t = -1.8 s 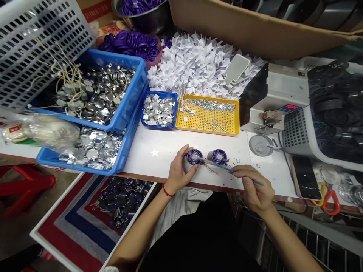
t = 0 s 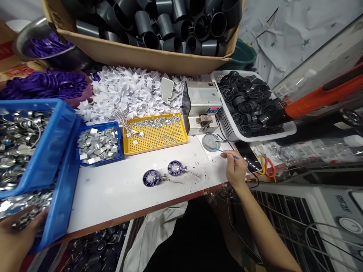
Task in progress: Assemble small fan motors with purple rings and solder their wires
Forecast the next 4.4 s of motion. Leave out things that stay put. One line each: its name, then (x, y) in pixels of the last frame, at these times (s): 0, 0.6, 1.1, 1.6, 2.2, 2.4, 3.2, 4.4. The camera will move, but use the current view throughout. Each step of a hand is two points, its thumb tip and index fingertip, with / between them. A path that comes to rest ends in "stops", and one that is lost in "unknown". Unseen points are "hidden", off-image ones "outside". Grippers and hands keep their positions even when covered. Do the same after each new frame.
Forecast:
thin blue-handled applicator stick: (228, 154) (218, 165) (218, 170) (218, 170) (218, 170) (218, 170) (218, 170) hidden
small round silver metal cap: hidden hidden hidden hidden (144, 223) (146, 191) (147, 187) (141, 195)
right hand: (230, 153)/(222, 152) (221, 174)/(215, 170) unknown

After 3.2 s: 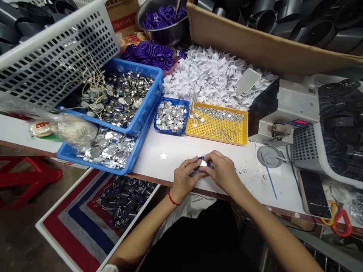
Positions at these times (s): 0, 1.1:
left hand: (205, 172)/(203, 161) (121, 104)/(116, 110)
right hand: (201, 166)/(204, 162) (209, 151)/(212, 152)

